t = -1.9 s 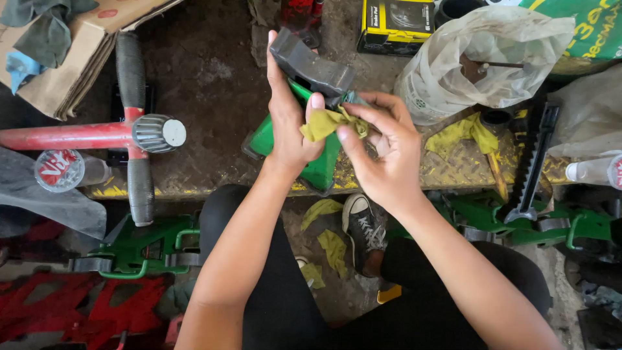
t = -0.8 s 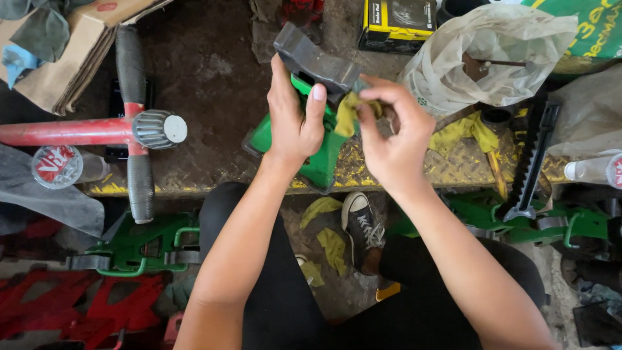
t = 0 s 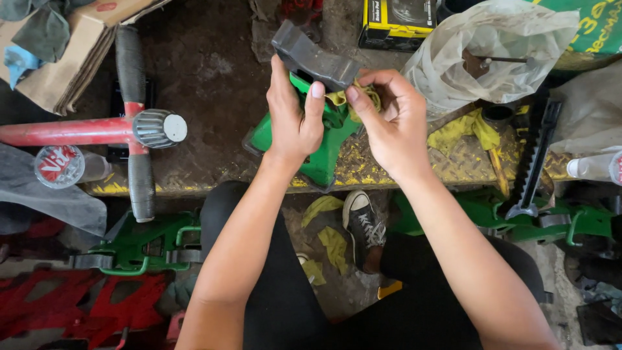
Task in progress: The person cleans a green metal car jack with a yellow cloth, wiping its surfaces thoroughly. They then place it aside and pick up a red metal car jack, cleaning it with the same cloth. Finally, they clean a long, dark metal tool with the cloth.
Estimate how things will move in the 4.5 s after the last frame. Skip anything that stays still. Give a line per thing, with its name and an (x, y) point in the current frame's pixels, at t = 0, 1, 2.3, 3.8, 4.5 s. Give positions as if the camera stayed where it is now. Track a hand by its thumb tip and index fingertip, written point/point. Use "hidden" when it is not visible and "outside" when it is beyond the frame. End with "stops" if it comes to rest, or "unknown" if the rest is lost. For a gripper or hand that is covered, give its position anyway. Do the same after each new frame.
yellow wiping cloth: (358, 99) (372, 111) hidden (368, 102) hidden
left hand: (320, 83)/(295, 47) (300, 75)/(314, 68) (304, 78)/(315, 63) (299, 83)/(294, 49) (303, 84)/(303, 56)
right hand: (351, 93)/(357, 85) (355, 103)/(354, 94) (351, 92)/(341, 75) (361, 83)/(345, 72) (357, 86)/(338, 67)

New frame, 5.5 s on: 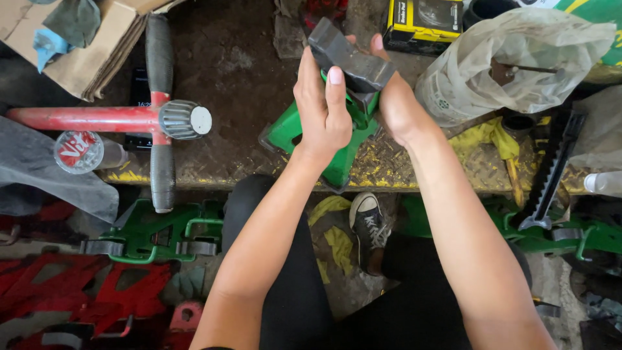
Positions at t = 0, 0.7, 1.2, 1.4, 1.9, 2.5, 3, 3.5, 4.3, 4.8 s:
yellow wiping cloth: hidden hidden hidden hidden hidden hidden (390, 65) (419, 56) (378, 115) (378, 116)
left hand: (335, 68)/(341, 38) (344, 81)/(332, 43) (348, 86)/(330, 46) (345, 85)/(329, 45) (341, 77)/(327, 40) (329, 69)/(339, 47) (320, 65)/(339, 66) (320, 65)/(337, 65) (320, 63)/(318, 43) (322, 69)/(324, 40)
right hand: (382, 45)/(341, 42) (350, 54)/(335, 42) (357, 64)/(334, 60) (363, 71)/(350, 54) (388, 96)/(365, 68) (378, 91)/(363, 75) (370, 69)/(369, 72) (455, 26)/(415, 38) (407, 74)/(377, 85) (395, 107)/(365, 89)

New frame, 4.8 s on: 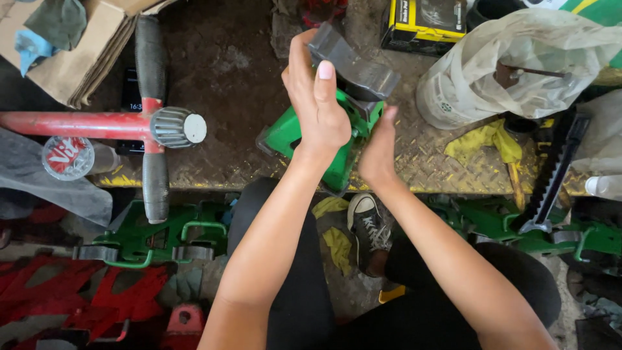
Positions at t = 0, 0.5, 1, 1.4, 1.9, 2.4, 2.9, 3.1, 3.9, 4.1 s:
yellow wiping cloth: (379, 115) (379, 115) (378, 116) (371, 122) (366, 137) (372, 128) (354, 141) (347, 146) hidden hidden
left hand: (323, 66)/(325, 36) (318, 62)/(329, 47) (326, 65)/(333, 63) (324, 65)/(332, 59) (320, 68)/(334, 58) (322, 66)/(337, 53) (325, 66)/(337, 58) (323, 66)/(336, 51) (324, 63)/(338, 45) (326, 62)/(337, 35)
right hand: (396, 106)/(365, 87) (379, 113)/(365, 92) (360, 126)/(389, 81) (347, 139)/(396, 90) (332, 148)/(375, 111) (324, 155)/(364, 114) (314, 154)/(353, 106) (314, 162)/(359, 123) (369, 130)/(372, 103) (362, 131)/(368, 95)

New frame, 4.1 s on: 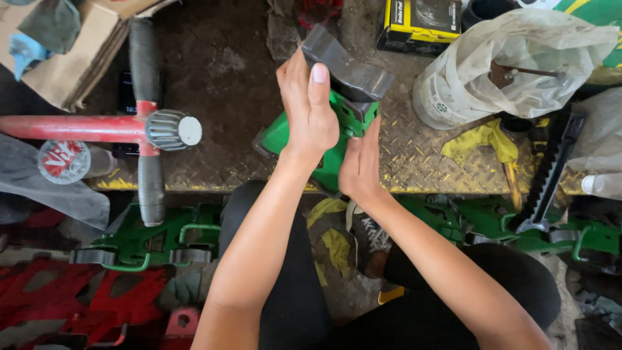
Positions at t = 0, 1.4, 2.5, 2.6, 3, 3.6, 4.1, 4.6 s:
left hand: (320, 68)/(331, 43) (316, 65)/(330, 50) (316, 67)/(329, 56) stops
right hand: (357, 135)/(362, 100) (311, 170)/(343, 135) (310, 165)/(324, 129) (311, 164)/(321, 132) (311, 164)/(314, 136) (309, 166)/(328, 131) (309, 155)/(315, 125) (307, 165)/(318, 132)

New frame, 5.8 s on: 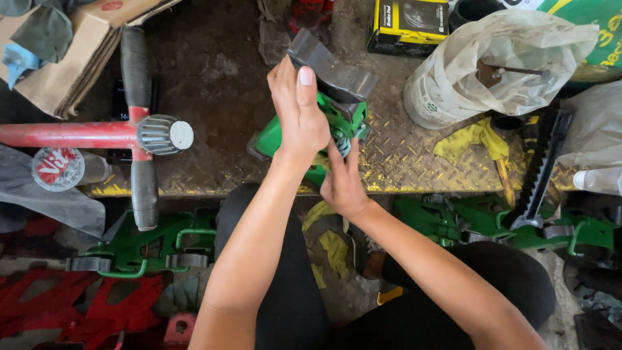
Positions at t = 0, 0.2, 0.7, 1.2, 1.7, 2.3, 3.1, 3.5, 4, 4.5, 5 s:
green metal jack stand: (319, 117) (317, 119) (325, 124) (320, 121) (319, 125) (326, 124) (329, 122) (330, 123) (332, 122) (337, 126) (341, 129)
yellow wiping cloth: (340, 147) (335, 156) (358, 175) (342, 161) (351, 156) (357, 156) (336, 165) (334, 174) (364, 142) (367, 149) (369, 156)
left hand: (306, 71)/(322, 64) (305, 71)/(319, 61) (319, 78)/(328, 61) (308, 74)/(322, 58) (306, 75)/(318, 66) (311, 71)/(322, 76) (317, 72)/(326, 77) (316, 74)/(330, 72) (322, 72)/(333, 74) (332, 78)/(346, 66) (333, 80)/(342, 83)
right hand: (334, 171)/(331, 138) (349, 162)/(343, 138) (364, 172)/(349, 167) (348, 169)/(338, 172) (343, 151)/(359, 137) (340, 147)/(356, 138) (330, 161)/(354, 128) (324, 175)/(358, 136) (356, 146)/(355, 118) (371, 120)/(353, 111) (378, 124)/(368, 108)

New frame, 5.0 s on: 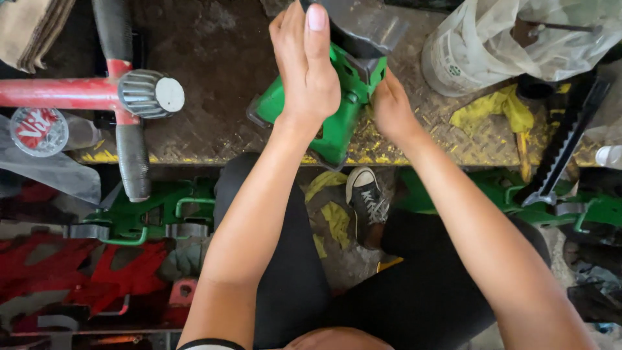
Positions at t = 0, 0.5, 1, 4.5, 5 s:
yellow wiping cloth: (368, 110) (373, 102) (398, 74) (410, 66) (396, 67)
left hand: (319, 16)/(331, 20) (325, 25)/outside (328, 29)/outside unknown
right hand: (378, 72)/(366, 53) (381, 68)/(363, 55) (390, 72)/(391, 62) (412, 64)/(413, 48) (398, 48)/(389, 49)

